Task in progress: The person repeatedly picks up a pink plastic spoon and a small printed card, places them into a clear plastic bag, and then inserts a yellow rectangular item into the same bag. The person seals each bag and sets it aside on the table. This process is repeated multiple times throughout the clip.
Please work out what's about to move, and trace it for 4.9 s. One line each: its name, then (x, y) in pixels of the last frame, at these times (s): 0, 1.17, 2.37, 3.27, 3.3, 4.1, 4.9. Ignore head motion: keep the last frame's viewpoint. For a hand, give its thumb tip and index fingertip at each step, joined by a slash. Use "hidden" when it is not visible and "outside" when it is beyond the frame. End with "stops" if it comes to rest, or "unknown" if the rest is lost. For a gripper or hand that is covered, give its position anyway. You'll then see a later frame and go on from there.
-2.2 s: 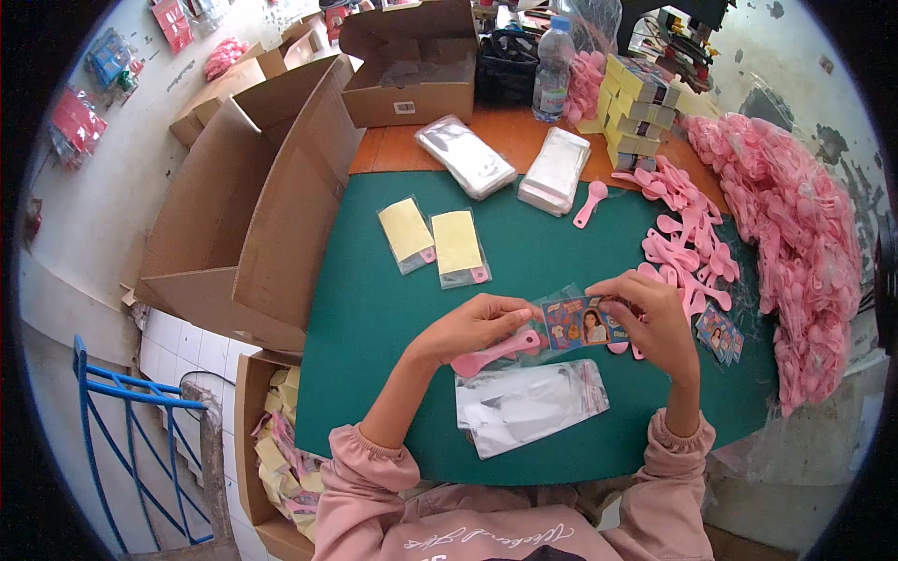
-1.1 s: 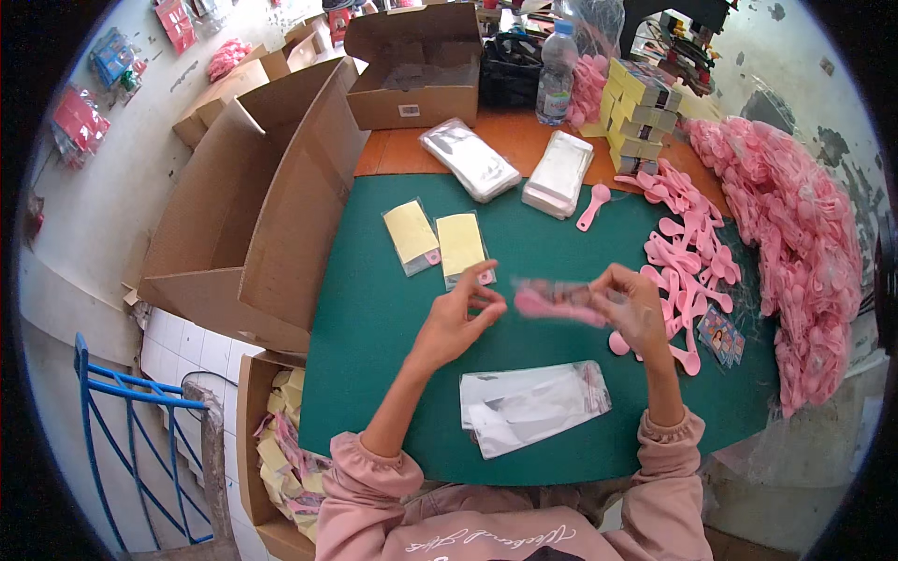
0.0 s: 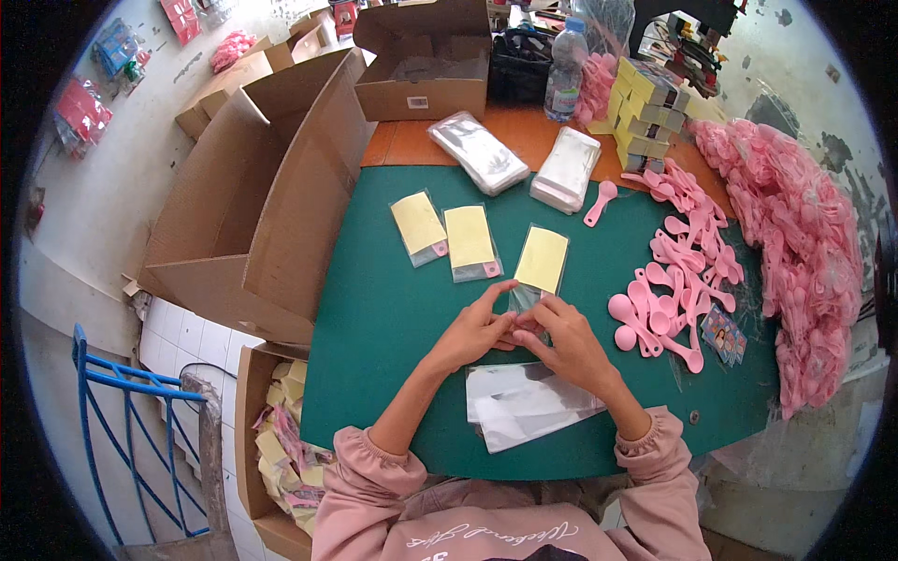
pink plastic spoon: hidden (548, 311) (560, 321) (493, 286) stops
printed card with yellow back: (542, 259) (540, 269) (544, 281) (477, 245) stops
clear plastic bag: (537, 269) (536, 284) (546, 283) (480, 249) stops
clear plastic bag: hidden hidden hidden hidden hidden (543, 400) (539, 362)
left hand: (512, 309)/(516, 288) (522, 315)/(544, 315) (531, 326)/(519, 320) (554, 364)/(556, 334) (561, 374)/(563, 346) (565, 367)/(568, 356) (556, 341)/(549, 328)
right hand: (525, 335)/(527, 323) (738, 278)/(738, 258) (566, 315)/(574, 313) (653, 339)/(656, 325) (655, 336)/(656, 323) (650, 350)/(639, 334) (644, 326)/(656, 303)

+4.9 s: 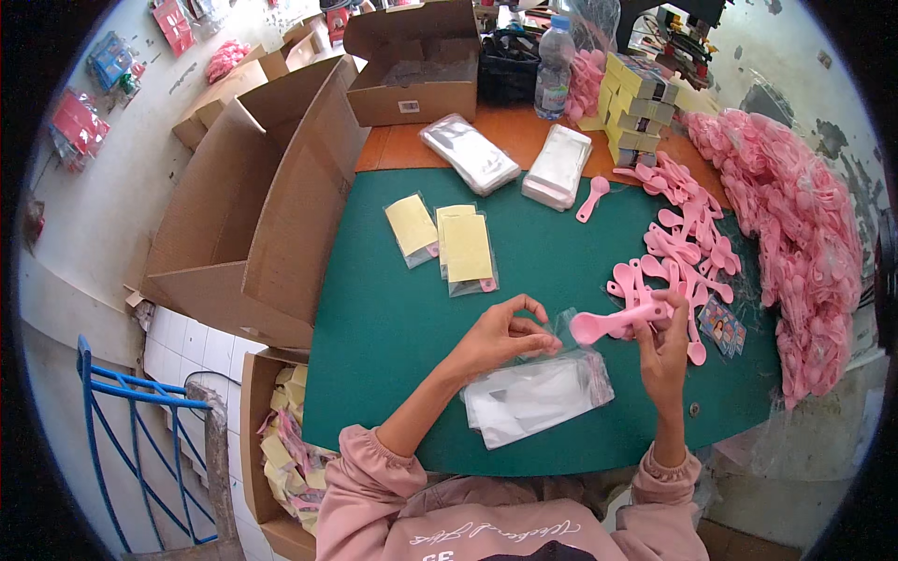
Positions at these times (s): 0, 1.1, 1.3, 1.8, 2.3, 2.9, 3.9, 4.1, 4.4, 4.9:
pink plastic spoon: (615, 321) (547, 342) (539, 332) (518, 319) (504, 314) (523, 344) (537, 291) (567, 249) (561, 266) (552, 293)
printed card with yellow back: (721, 325) (721, 325) (721, 325) (719, 324) (588, 279) (543, 325) (533, 282) (568, 237) (551, 248) (549, 254)
clear plastic bag: (533, 359) (544, 338) (545, 316) (540, 292) (508, 304) (530, 340) (544, 287) (571, 250) (547, 266) (547, 266)
left hand: (550, 337)/(543, 324) (546, 313)/(563, 326) (531, 290)/(558, 302) (512, 254)/(550, 271) (535, 269)/(541, 286) (545, 307)/(539, 259) (505, 283)/(496, 255) (509, 282)/(503, 264) (516, 304)/(514, 278) (515, 304)/(519, 282)
right hand: (637, 319)/(650, 296) (580, 322)/(573, 307) (627, 323)/(616, 295) (736, 328)/(743, 330) (626, 269)/(630, 261) (562, 318)/(569, 304) (578, 305)/(561, 290) (579, 289)/(581, 258) (552, 320)/(554, 296) (528, 333)/(534, 323)

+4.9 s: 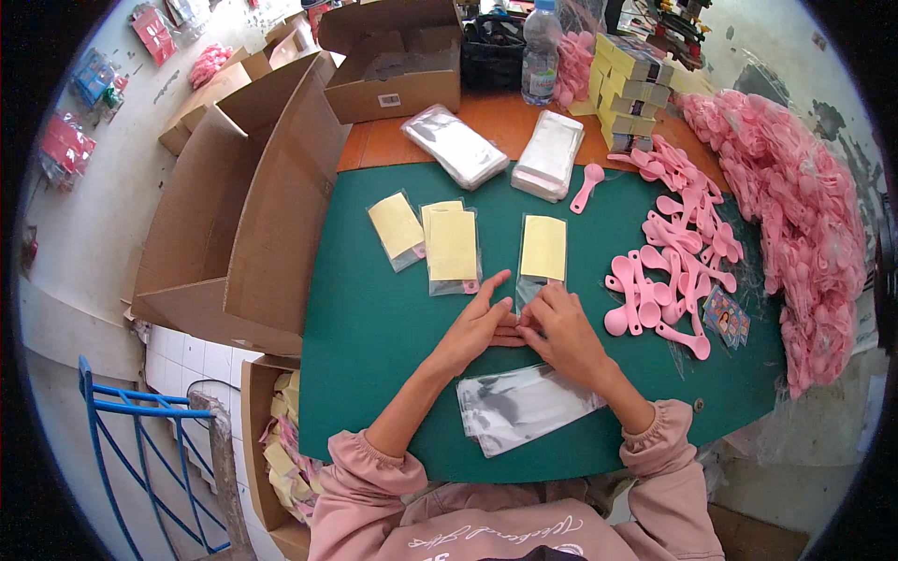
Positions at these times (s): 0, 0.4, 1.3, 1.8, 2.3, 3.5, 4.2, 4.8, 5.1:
pink plastic spoon: (549, 289) (542, 309) (554, 297) (553, 306) (550, 305) (411, 252) stops
printed card with yellow back: (543, 248) (530, 265) (541, 257) (537, 263) (534, 263) (434, 216) stops
clear plastic bag: (542, 261) (530, 280) (540, 287) (536, 273) (534, 272) (428, 221) stops
pink plastic spoon: (588, 188) (588, 188) (588, 188) (588, 188) (588, 188) (665, 186) (684, 255) (610, 319) (603, 325)
clear plastic bag: hidden hidden hidden hidden hidden (535, 393) (531, 383) (527, 373) (526, 371)
left hand: (509, 302)/(513, 278) (522, 312)/(526, 301) (514, 313)/(521, 298) (523, 320)/(519, 311) (519, 305)/(508, 298) (555, 377)/(557, 354) (555, 359)/(552, 342) (546, 356)/(552, 327) (538, 348)/(542, 331)
right hand: (525, 332)/(531, 321) (567, 348)/(574, 338) (563, 319)/(564, 307) (560, 309)/(563, 310) (560, 306)/(564, 301) (699, 176)/(696, 168) (720, 243)/(721, 239) (632, 282)/(632, 281) (617, 292)/(622, 289)

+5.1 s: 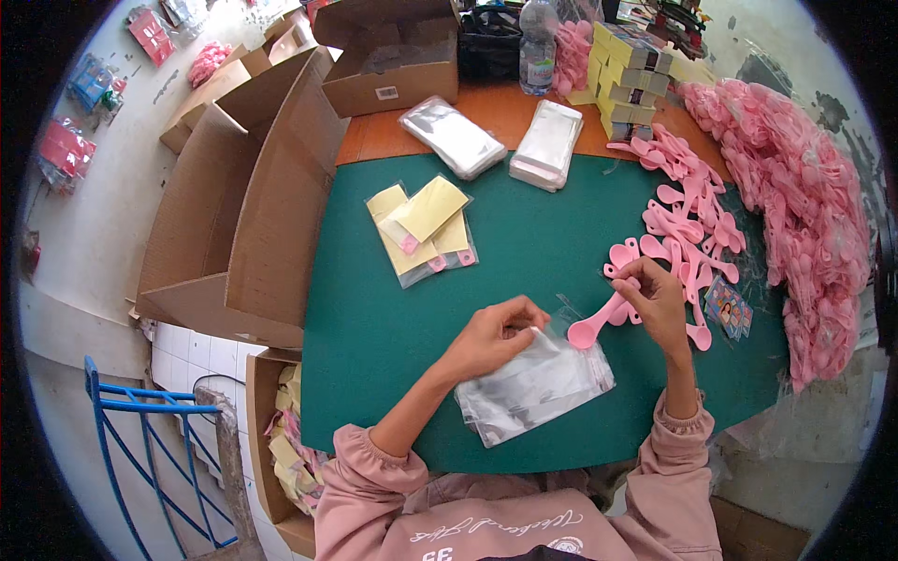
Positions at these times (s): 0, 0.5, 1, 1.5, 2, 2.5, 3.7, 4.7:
pink plastic spoon: (602, 316) (574, 309) (578, 311) (573, 314) (551, 330) (500, 346) (504, 357) hidden
printed card with yellow back: (728, 309) (728, 309) (728, 309) (728, 309) (728, 309) (719, 301) (545, 329) (527, 250)
clear plastic bag: (526, 362) (526, 358) (525, 359) (524, 359) (532, 342) (512, 329) (518, 351) (537, 271)
left hand: (538, 339)/(541, 321) (545, 338)/(541, 311) (545, 341)/(546, 307) (542, 337)/(543, 304) (540, 322)/(549, 325) (533, 279)/(555, 287) (556, 318)/(568, 280) (506, 282)/(507, 262)
right hand: (618, 282)/(623, 280) (614, 284)/(624, 280) (615, 284)/(624, 281) (609, 289)/(620, 286) (593, 297)/(592, 291) (720, 298)/(721, 280) (565, 325)/(570, 309) (548, 314)/(540, 279)

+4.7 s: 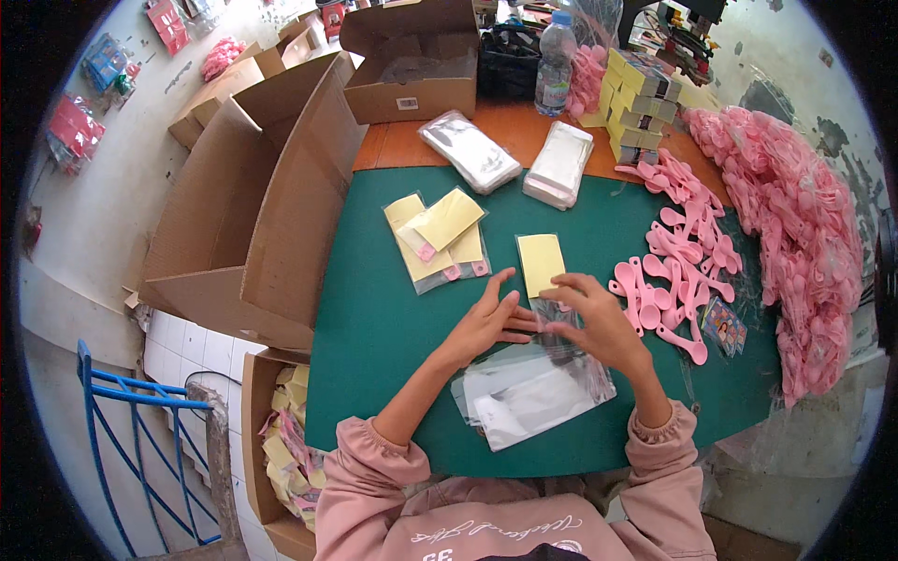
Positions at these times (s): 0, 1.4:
left hand: (516, 294)/(516, 276) (536, 319)/(543, 306)
right hand: (554, 326)/(549, 292) (689, 255)/(692, 249)

